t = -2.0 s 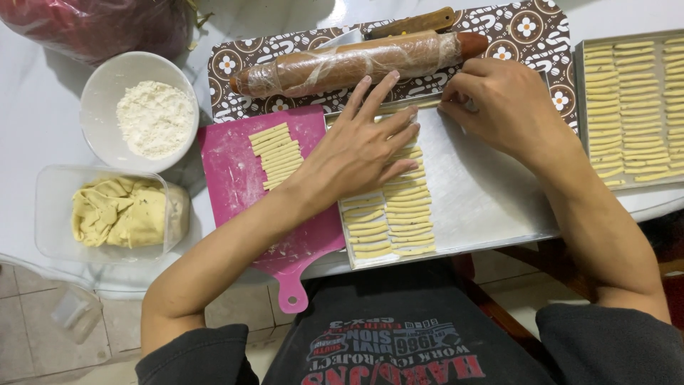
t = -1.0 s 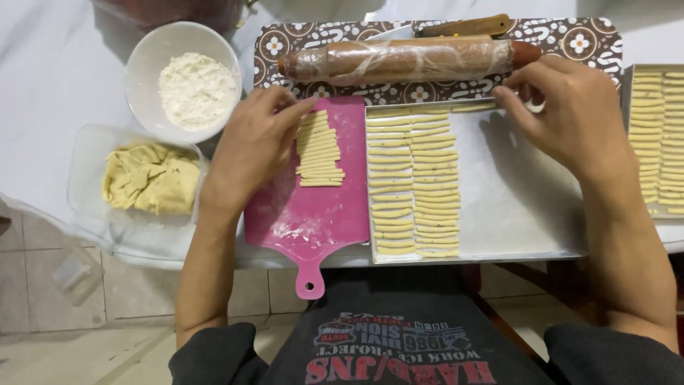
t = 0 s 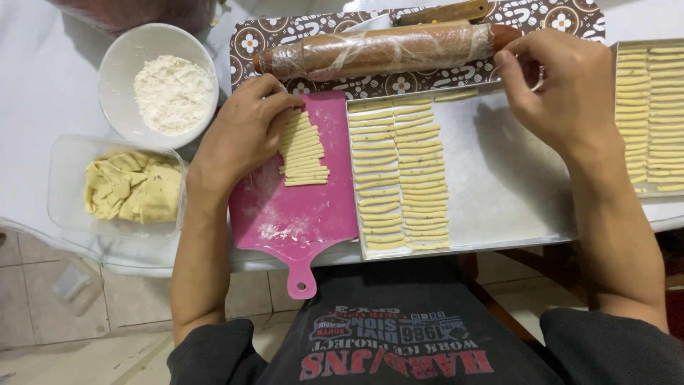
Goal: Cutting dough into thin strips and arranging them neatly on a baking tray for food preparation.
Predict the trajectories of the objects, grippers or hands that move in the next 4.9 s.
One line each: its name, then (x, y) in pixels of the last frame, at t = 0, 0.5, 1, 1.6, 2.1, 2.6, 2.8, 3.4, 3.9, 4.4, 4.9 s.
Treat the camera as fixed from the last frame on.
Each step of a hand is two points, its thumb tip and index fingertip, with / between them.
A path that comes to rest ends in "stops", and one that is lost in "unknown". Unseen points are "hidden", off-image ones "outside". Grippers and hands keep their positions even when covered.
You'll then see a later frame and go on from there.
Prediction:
thin yellow dough strip: (297, 113) (297, 113) (289, 120) (377, 108) (458, 97) (457, 108) (458, 111) (461, 109) (459, 104) stops
left hand: (292, 110)/(303, 101) (289, 119)/(301, 109) (284, 111)/(297, 97) (381, 115)/(392, 96) (456, 92)/(466, 84) (437, 108)/(440, 112) (442, 123)/(432, 126) (449, 153)/(447, 114) (449, 155)/(430, 117) (449, 154)/(428, 114) (444, 140)/(429, 113)
right hand: (504, 53)/(509, 68) (486, 70)/(494, 76) (487, 71)/(496, 76) (449, 125)/(440, 94) (465, 103)/(470, 91) (466, 113)/(467, 107) (476, 114)/(476, 102) (479, 112)/(483, 104) (475, 107)/(483, 101) (475, 104)/(483, 99) (478, 102)/(486, 93)

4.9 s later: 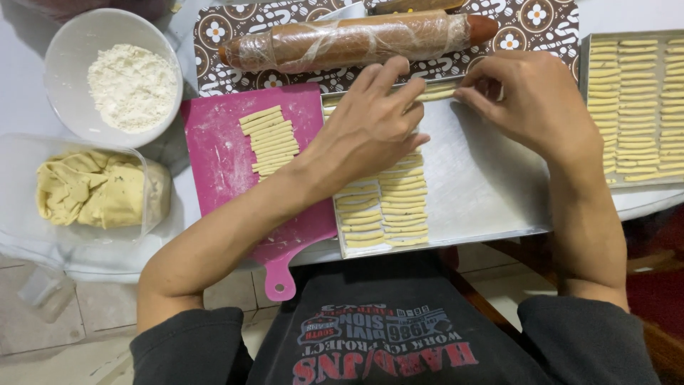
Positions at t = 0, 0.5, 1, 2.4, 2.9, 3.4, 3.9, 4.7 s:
thin yellow dough strip: (261, 113) (261, 113) (261, 113) (261, 113) (267, 117) (273, 106) (409, 120) (446, 104)
left hand: (424, 136)/(408, 107) (291, 105)/(302, 90) (278, 127)/(297, 109) (256, 117)/(277, 104) (253, 117)/(260, 116) (264, 93)/(277, 88) (397, 118)/(396, 106) (417, 98)/(419, 95)
right hand: (457, 96)/(465, 86) (479, 62)/(486, 68) (467, 73)/(473, 76) (462, 83)/(465, 79) (463, 84)/(468, 79) (459, 88)/(461, 82) (422, 149)/(408, 91) (449, 114)/(445, 102)

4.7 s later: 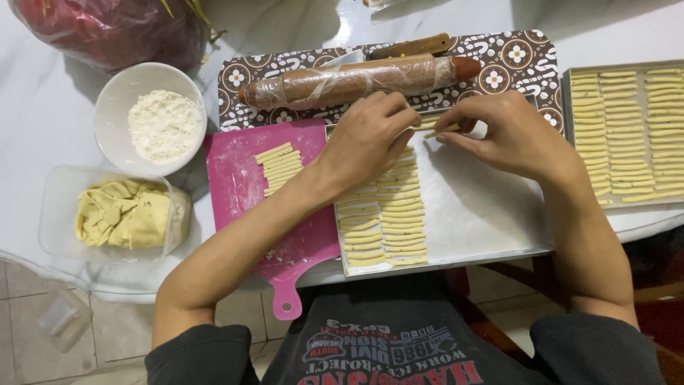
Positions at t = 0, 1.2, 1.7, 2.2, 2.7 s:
left hand: (410, 128)/(411, 126) (412, 165)/(411, 147) (410, 169)/(409, 144) (412, 168)/(404, 145) (405, 147)/(395, 136)
right hand: (439, 142)/(435, 131) (445, 143)/(448, 135) (444, 138)/(450, 130) (447, 134)/(451, 127) (450, 131)/(453, 121)

